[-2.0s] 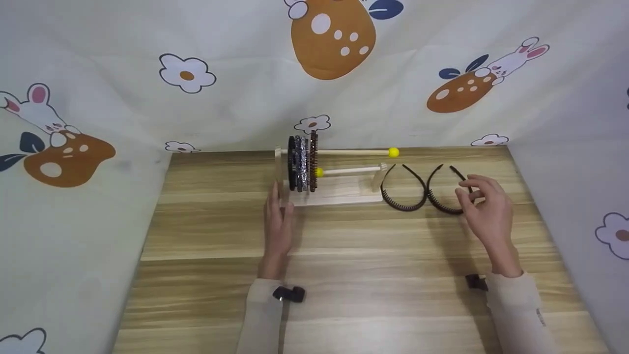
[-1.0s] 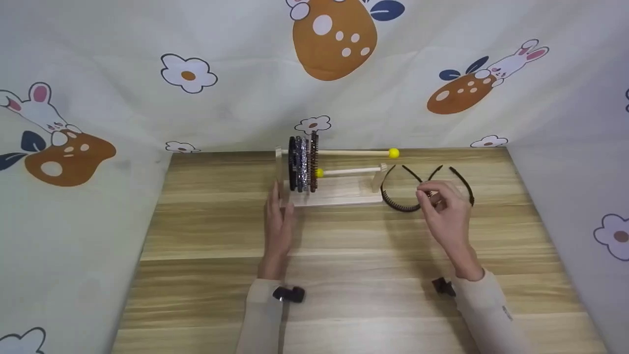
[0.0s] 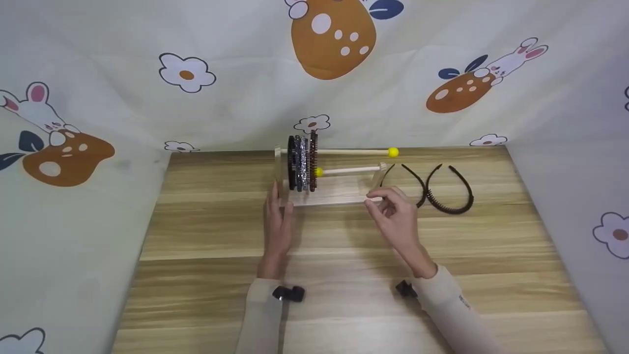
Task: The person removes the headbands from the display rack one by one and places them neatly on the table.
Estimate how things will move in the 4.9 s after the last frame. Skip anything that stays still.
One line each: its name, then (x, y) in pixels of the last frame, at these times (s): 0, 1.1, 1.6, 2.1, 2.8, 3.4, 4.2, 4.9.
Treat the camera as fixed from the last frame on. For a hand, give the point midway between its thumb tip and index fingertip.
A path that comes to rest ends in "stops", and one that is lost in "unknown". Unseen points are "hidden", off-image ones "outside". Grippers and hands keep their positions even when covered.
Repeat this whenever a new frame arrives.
brown toothed headband: (313, 160) (313, 160) (313, 160) (313, 159) (314, 159) (319, 159) (332, 155) (344, 149)
right hand: (363, 202) (323, 190) (313, 184) (308, 185) (309, 186) (318, 183) (331, 177) (343, 170)

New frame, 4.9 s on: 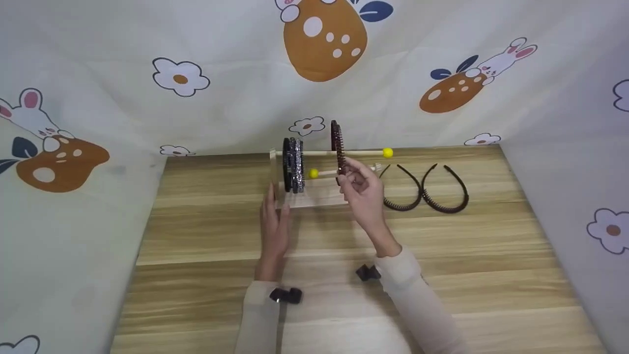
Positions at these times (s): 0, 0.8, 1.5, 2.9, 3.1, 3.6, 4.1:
brown toothed headband: (339, 150) (356, 147) (368, 146) (388, 149) (393, 150) (404, 153) (421, 155)
right hand: (338, 171) (353, 166) (366, 164) (390, 165) (395, 165) (405, 169) (417, 174)

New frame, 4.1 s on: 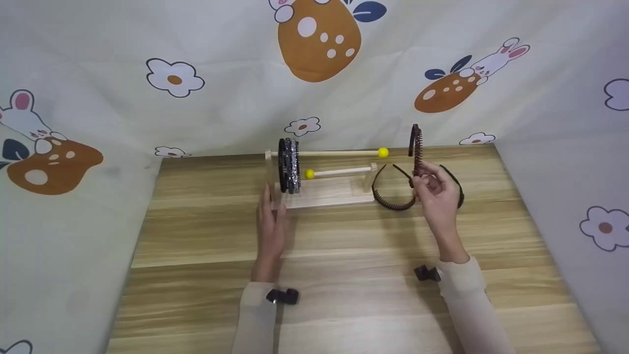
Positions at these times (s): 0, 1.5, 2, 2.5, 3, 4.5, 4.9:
brown toothed headband: (417, 154) (460, 161) (466, 170) (477, 178) (490, 182) (490, 191) (490, 193)
right hand: (412, 174) (458, 183) (469, 193) (477, 204) (492, 211) (496, 215) (495, 217)

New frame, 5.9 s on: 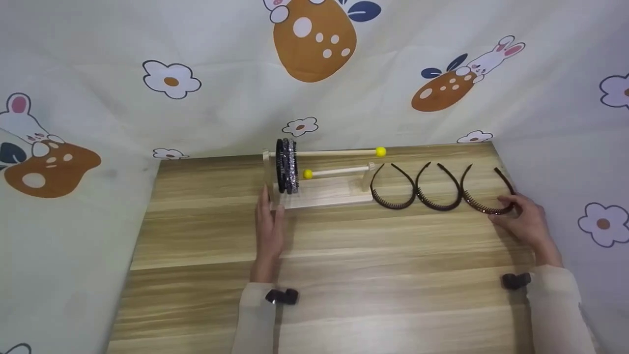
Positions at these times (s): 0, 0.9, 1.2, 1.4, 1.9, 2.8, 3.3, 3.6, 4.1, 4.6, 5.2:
right hand: (492, 211) (495, 200) (488, 197) (478, 196) (453, 189) (399, 192) (363, 187) (337, 186) (306, 189) (291, 186) (291, 187)

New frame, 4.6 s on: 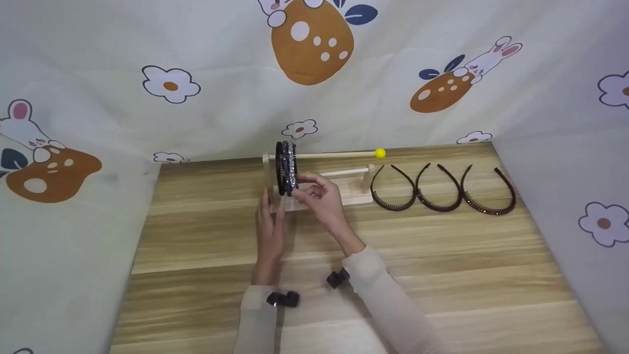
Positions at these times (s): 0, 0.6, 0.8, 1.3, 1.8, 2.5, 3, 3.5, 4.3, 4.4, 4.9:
silver rhinestone headband: (293, 168) (293, 167) (295, 167) (301, 164) (309, 161) (320, 155) (331, 151) (342, 149) (360, 145) (362, 145) (373, 142)
right hand: (291, 188) (291, 189) (293, 188) (297, 187) (305, 183) (320, 179) (332, 176) (343, 174) (361, 170) (363, 170) (373, 167)

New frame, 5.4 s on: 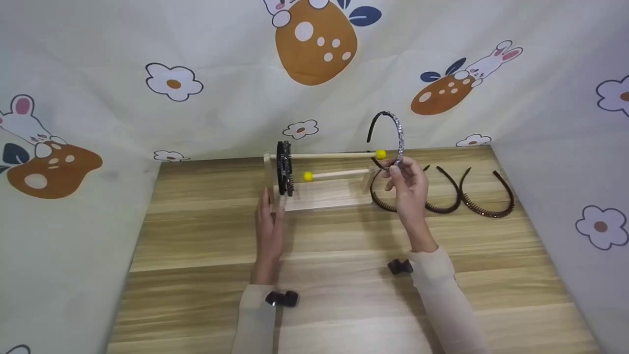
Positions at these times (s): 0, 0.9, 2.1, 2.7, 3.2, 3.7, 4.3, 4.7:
silver rhinestone headband: (387, 142) (401, 149) (412, 183) (407, 211) (402, 229) (398, 242) stops
right hand: (387, 167) (397, 174) (418, 209) (421, 235) (419, 249) (417, 258) (416, 257) (405, 250)

